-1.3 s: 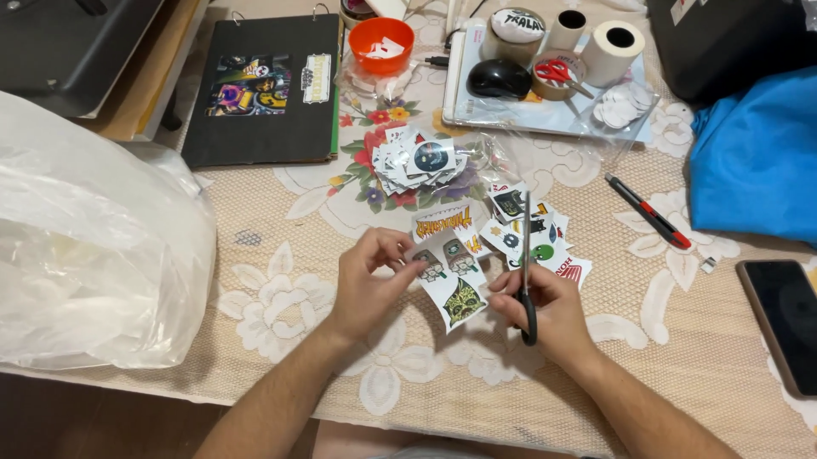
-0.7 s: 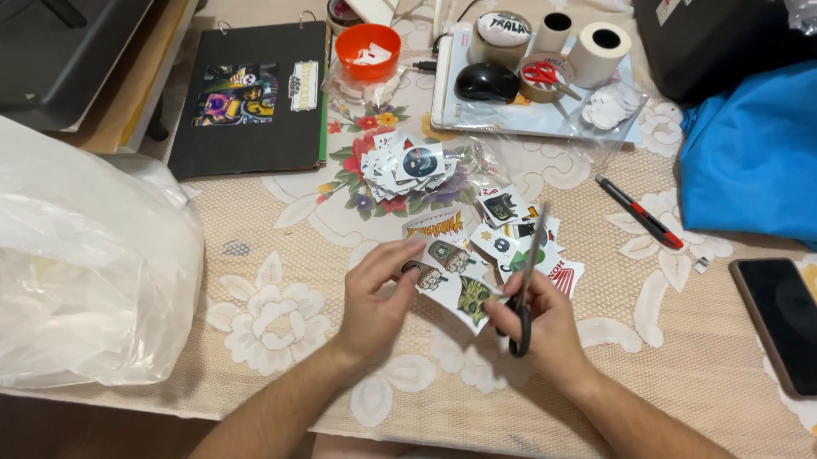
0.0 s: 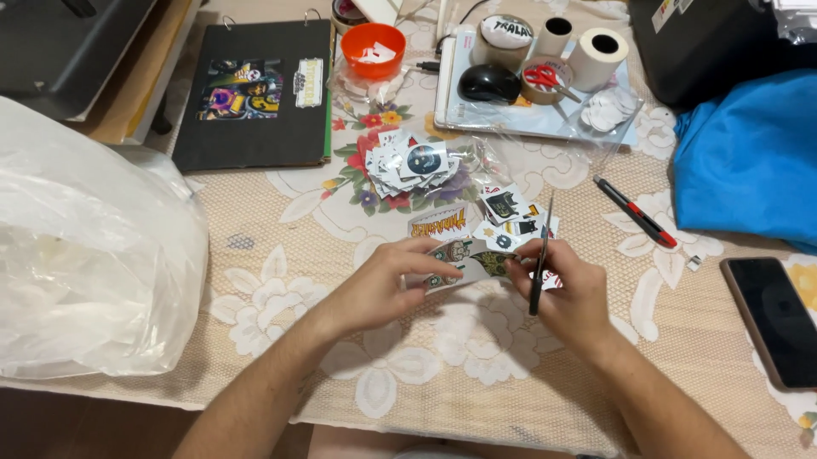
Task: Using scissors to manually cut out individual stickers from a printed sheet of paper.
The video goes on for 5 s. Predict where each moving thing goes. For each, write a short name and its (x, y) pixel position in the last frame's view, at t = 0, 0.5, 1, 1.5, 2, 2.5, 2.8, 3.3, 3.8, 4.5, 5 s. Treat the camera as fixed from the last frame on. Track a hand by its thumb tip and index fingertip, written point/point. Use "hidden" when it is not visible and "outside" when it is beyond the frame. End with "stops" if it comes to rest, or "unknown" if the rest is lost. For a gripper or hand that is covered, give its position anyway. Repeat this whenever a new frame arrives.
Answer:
black-handled scissors: (543, 259) (678, 225) (617, 241) (638, 211) (670, 201) (639, 232) (675, 213) (658, 229) (547, 299) (552, 288) (567, 294)
sticker sheet with coffee cups and green owl: (467, 264) (501, 195) (549, 154) (556, 181) (578, 161) (592, 173) (502, 157) (546, 183) (566, 191) (563, 192) (584, 196)
left hand: (419, 288)/(459, 270) (466, 218)/(501, 191) (520, 199)/(533, 124) (491, 191)/(510, 124) (470, 179)/(493, 176) (506, 197)/(496, 144) (455, 172)/(475, 119) (525, 231)/(542, 127) (524, 218)/(551, 160) (527, 224)/(558, 160) (549, 242)/(563, 162)
right hand: (507, 262)/(519, 250) (580, 247)/(605, 223) (561, 293)/(557, 263) (531, 236)/(574, 240) (595, 183)/(640, 166) (578, 213)/(574, 196) (644, 265)/(619, 225) (588, 238)/(614, 236) (497, 319)/(520, 320) (503, 301)/(515, 303) (520, 299)/(522, 300)

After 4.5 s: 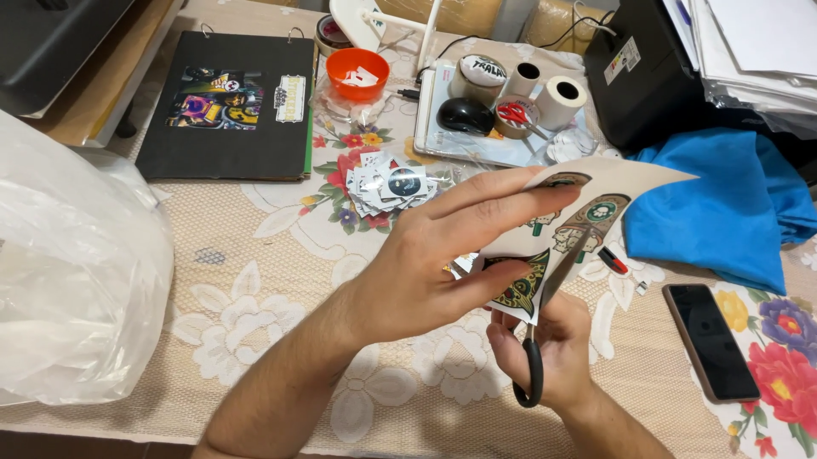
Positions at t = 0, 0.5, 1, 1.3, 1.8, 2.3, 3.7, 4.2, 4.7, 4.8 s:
black-handled scissors: (537, 311) (549, 317) (559, 313) (558, 313) (559, 312) (556, 314) (555, 321) (565, 319) (568, 312) (568, 312)
sticker sheet with coffee cups and green owl: (564, 227) (577, 230) (593, 236) (591, 236) (591, 237) (588, 240) (578, 255) (594, 251) stops
left hand: (529, 253)/(562, 199) (544, 270)/(561, 200) (543, 277)/(574, 208) (541, 277)/(575, 208) (536, 277)/(573, 210) (533, 283)/(573, 208) (532, 307)/(581, 211) (543, 295)/(591, 215) (549, 303)/(591, 225) (546, 300)/(592, 226)
right hand: (492, 323)/(503, 325) (506, 322)/(507, 323) (516, 321)/(517, 310) (515, 324)/(517, 311) (514, 325)/(526, 326) (510, 333)/(534, 347) (509, 345)/(533, 359) (519, 337)/(519, 343) stops

